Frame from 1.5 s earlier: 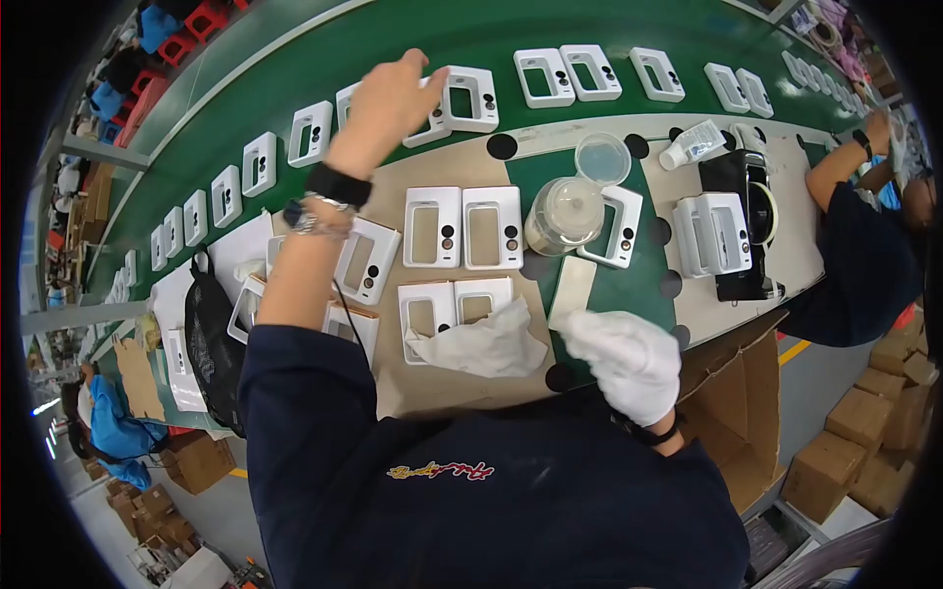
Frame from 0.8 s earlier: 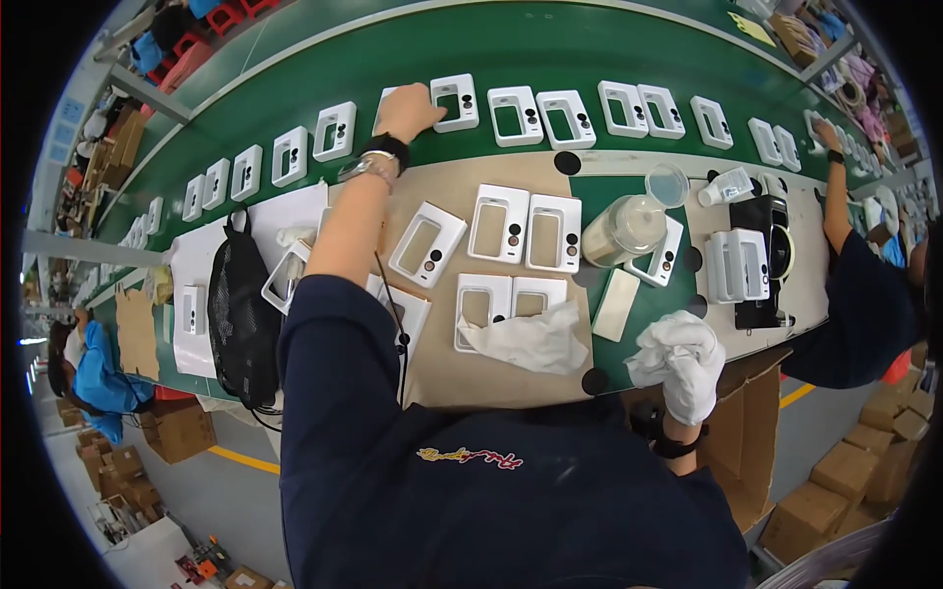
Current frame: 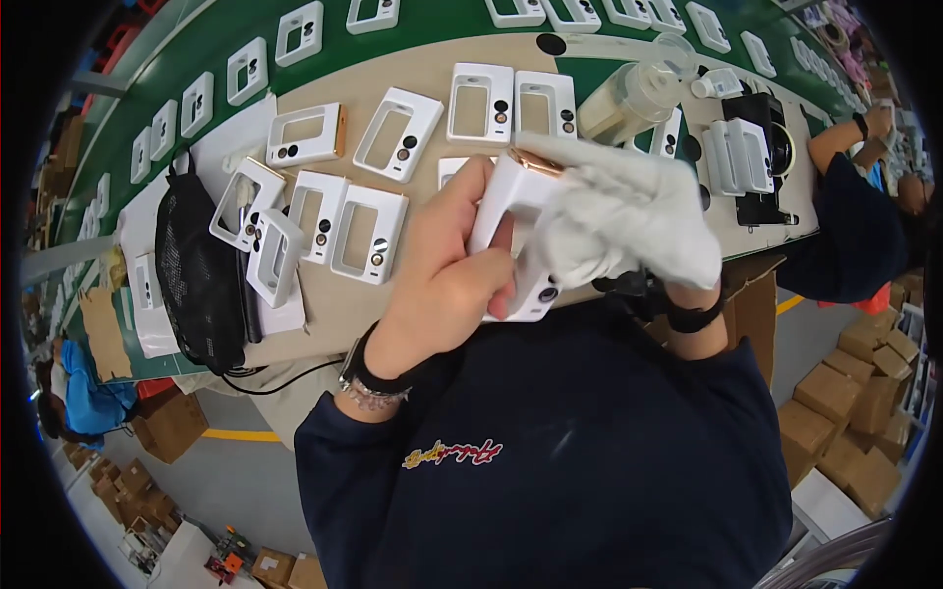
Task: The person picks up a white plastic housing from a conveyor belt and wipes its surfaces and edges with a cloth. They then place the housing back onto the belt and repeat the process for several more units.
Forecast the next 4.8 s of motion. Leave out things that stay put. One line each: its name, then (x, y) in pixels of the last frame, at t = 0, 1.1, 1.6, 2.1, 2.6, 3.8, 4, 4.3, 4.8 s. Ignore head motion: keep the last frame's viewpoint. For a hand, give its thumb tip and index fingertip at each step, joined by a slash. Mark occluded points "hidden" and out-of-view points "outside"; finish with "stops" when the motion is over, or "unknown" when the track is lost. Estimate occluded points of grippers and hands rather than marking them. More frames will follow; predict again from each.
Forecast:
white plastic housing: (519, 236) (484, 156) (533, 175) (493, 181) (538, 245) outside stops
white plastic housing: (374, 10) (374, 10) (374, 10) (374, 10) (374, 10) outside (553, 89) (530, 181) (485, 141)
white wiping cloth: (586, 239) (549, 240) (586, 239) (567, 225) (532, 164) (696, 230) (745, 132) (597, 133) (580, 201)
left hand: (495, 249)/(522, 190) (482, 201)/(468, 173) (548, 214)/(541, 188) (478, 159)/(483, 102) (468, 182)/(527, 164) outside (560, 48)/(559, 9) (539, 159)/(535, 92) (503, 154)/(473, 129)
right hand: (577, 201)/(551, 156) (540, 238)/(571, 159) (623, 177)/(630, 117) (560, 238)/(546, 184) (511, 161)/(459, 118) (728, 201)/(697, 174) (741, 127)/(735, 56) (580, 129)/(557, 76) (609, 166)/(600, 101)

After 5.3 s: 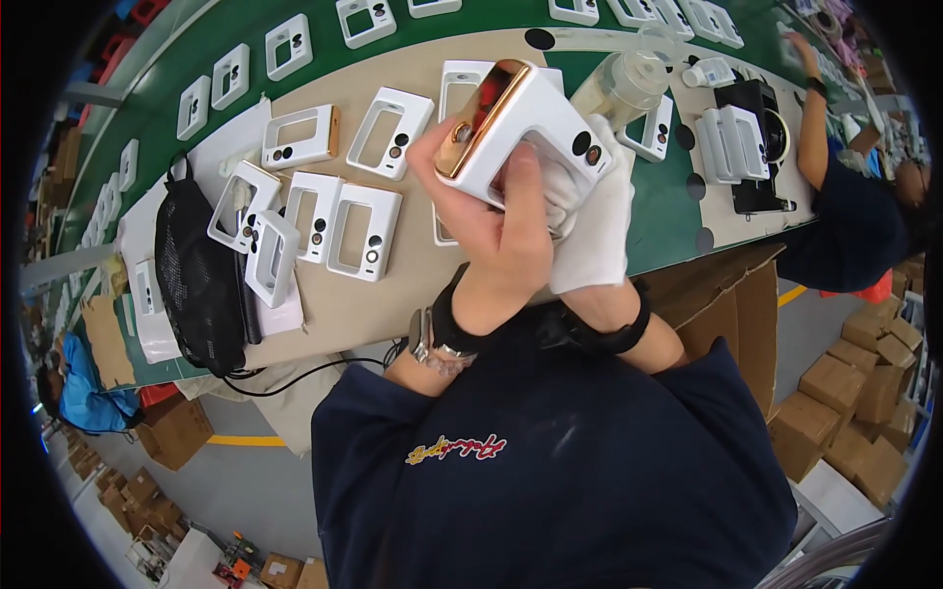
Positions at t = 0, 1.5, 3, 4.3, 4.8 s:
white plastic housing: (523, 144) (483, 145) (680, 5) stops
white plastic housing: (435, 4) (435, 4) (435, 4) (512, 263) (447, 188)
white wiping cloth: (563, 194) (580, 211) (727, 361) (576, 249) (516, 225)
left hand: (500, 150)/(456, 114) (421, 133)/(447, 82) outside (532, 256)/(515, 151) (441, 191)/(373, 154)
right hand: (607, 132)/(537, 121) (527, 244)/(524, 159) (736, 399)/(721, 398) (515, 162)/(495, 124) (512, 220)/(504, 178)

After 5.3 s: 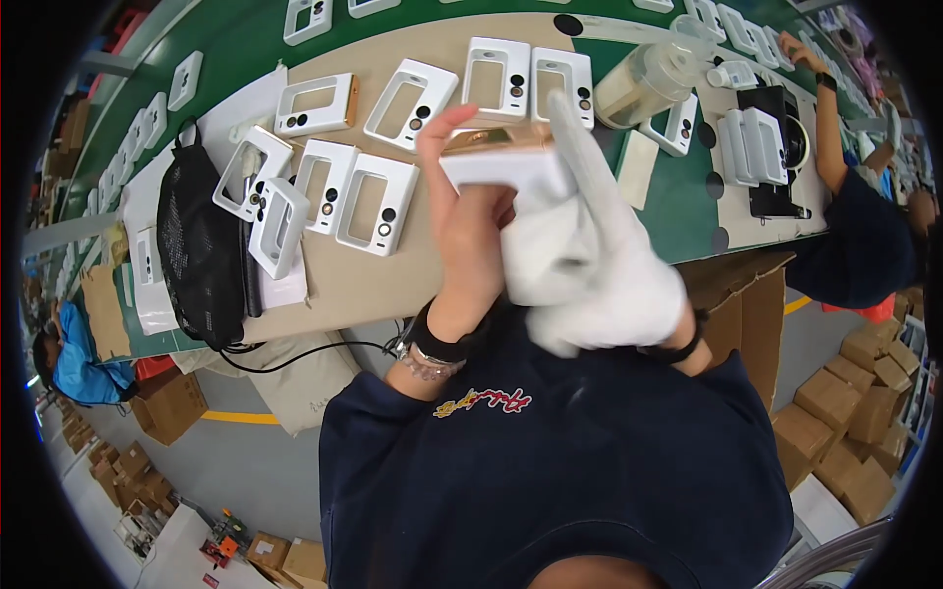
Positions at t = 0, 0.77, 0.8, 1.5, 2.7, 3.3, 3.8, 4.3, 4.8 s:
white plastic housing: (508, 169) (484, 155) (480, 157) (488, 160) outside stops
white plastic housing: (349, 7) (349, 7) (349, 7) hidden outside (565, 110) (518, 92) (549, 170) (508, 146)
white wiping cloth: (548, 250) (555, 180) (555, 185) (583, 236) (794, 177) (626, 115) (578, 220) (609, 197) (560, 254)
left hand: (492, 187)/(484, 121) (506, 136)/(514, 76) (501, 131)/(511, 72) (465, 143)/(481, 63) outside (619, 118)/(630, 10) (539, 85)/(482, 38) (559, 148)/(544, 87) (485, 121)/(478, 74)
right hand: (580, 176)/(580, 104) (570, 223)/(567, 152) (568, 226)/(562, 151) (591, 172)/(552, 200) (778, 178)/(786, 120) (615, 75)/(613, 13) (587, 160)/(628, 98) (619, 131)/(633, 70) (545, 199)/(549, 105)

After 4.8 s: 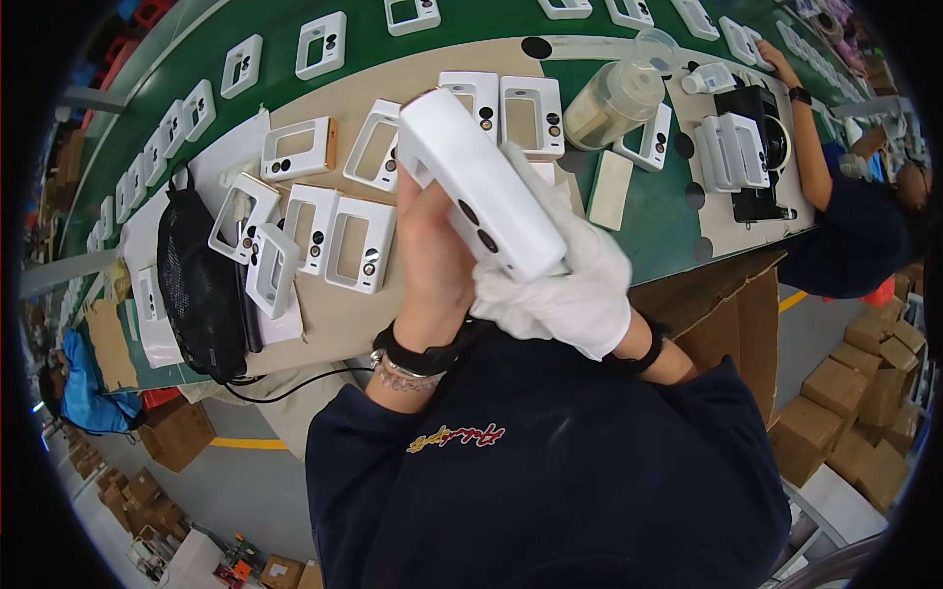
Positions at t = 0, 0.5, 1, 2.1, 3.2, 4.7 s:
white plastic housing: (479, 184) (467, 230) (489, 157) outside stops
white plastic housing: (411, 12) (411, 12) (411, 12) (458, 1) (485, 161) (537, 124)
white wiping cloth: (519, 297) (469, 245) (562, 263) (682, 193) (577, 233) (583, 214)
left hand: (446, 173)/(440, 122) (424, 197)/(483, 125) (492, 155)/(439, 72) outside (490, 180)/(472, 180) (478, 95)/(514, 89)
right hand: (502, 247)/(501, 155) (531, 199)/(505, 138) (583, 197)/(551, 165) (672, 207)/(665, 165) (559, 214)/(585, 155) (567, 214)/(571, 150)

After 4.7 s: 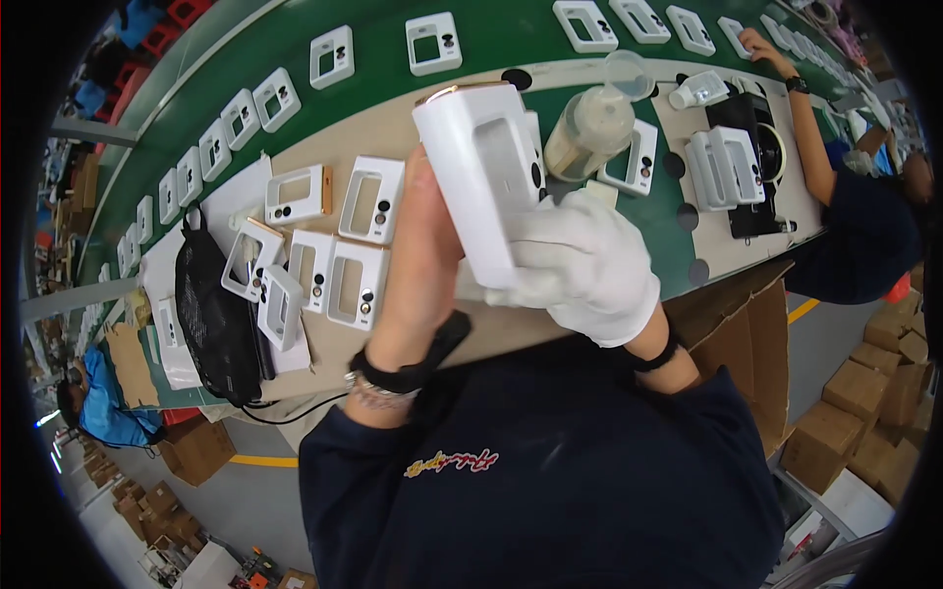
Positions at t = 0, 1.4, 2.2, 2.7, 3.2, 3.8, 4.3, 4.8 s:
white plastic housing: (483, 180) (607, 23) stops
white plastic housing: (332, 56) (464, 212) (446, 254) (449, 214) (440, 238) (427, 216) (487, 90) (565, 23)
white wiping cloth: (533, 265) (475, 157) (526, 241) (520, 279) (479, 346) (480, 261) (529, 205) (621, 236)
left hand: (423, 160)/(469, 140) (490, 203)/(471, 117) (431, 275)/(384, 200) (438, 251)/(361, 248) (345, 218)/(420, 157) (368, 210)/(384, 139) (476, 76)/(454, 48) (372, 45)/(343, 19)
right hand: (519, 265)/(519, 202) (460, 173)/(468, 106) (471, 234)/(471, 199) (506, 234)/(514, 179) (453, 352)/(432, 311) (470, 249)/(470, 218) (517, 205)/(485, 165) (603, 244)/(598, 210)

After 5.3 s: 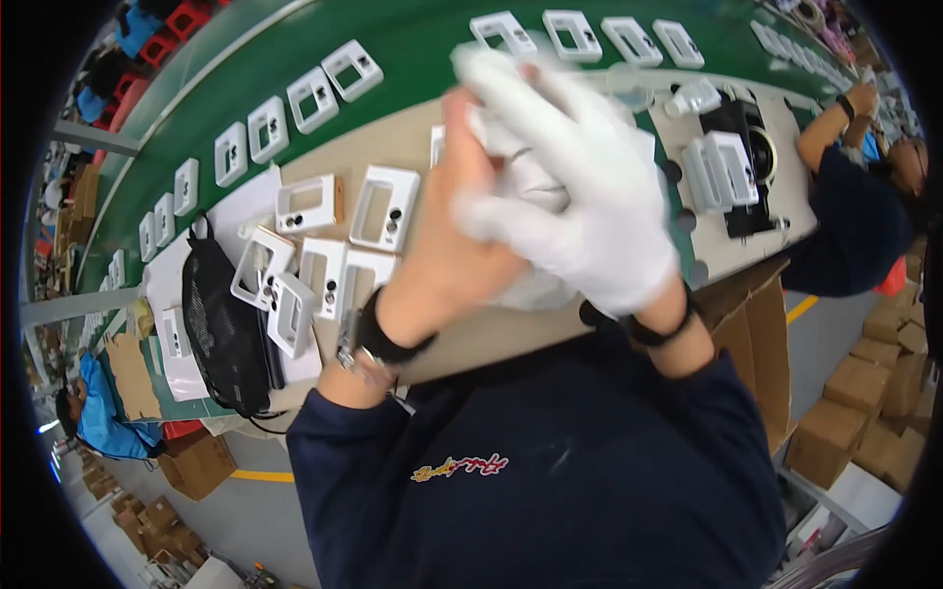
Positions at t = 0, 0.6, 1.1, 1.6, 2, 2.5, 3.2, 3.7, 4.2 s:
white plastic housing: (508, 169) (489, 252) (496, 268) (491, 209) (479, 236) (529, 249) (516, 44) (516, 44) hidden
white plastic housing: (351, 69) (351, 69) (351, 69) (351, 69) (351, 69) (351, 69) (351, 69) (508, 248) (525, 278)
white wiping cloth: (530, 177) (526, 249) (529, 209) (571, 233) (507, 320) (575, 159) (705, 263) (517, 176) (575, 276)
left hand: (536, 151)/(519, 70) (466, 223)/(457, 160) (490, 253)/(473, 174) (473, 219)/(419, 191) (441, 212)/(506, 187) (496, 207)/(532, 174) (416, 33)/(399, 14) (531, 207)/(472, 83) (515, 267)/(469, 157)
right hand: (533, 170)/(516, 70) (523, 226)/(516, 151) (499, 228)/(480, 152) (552, 196)/(550, 164) (520, 336)/(491, 301) (574, 193)/(571, 139) (732, 237)/(712, 252) (532, 193)/(506, 142) (498, 216)/(471, 160)

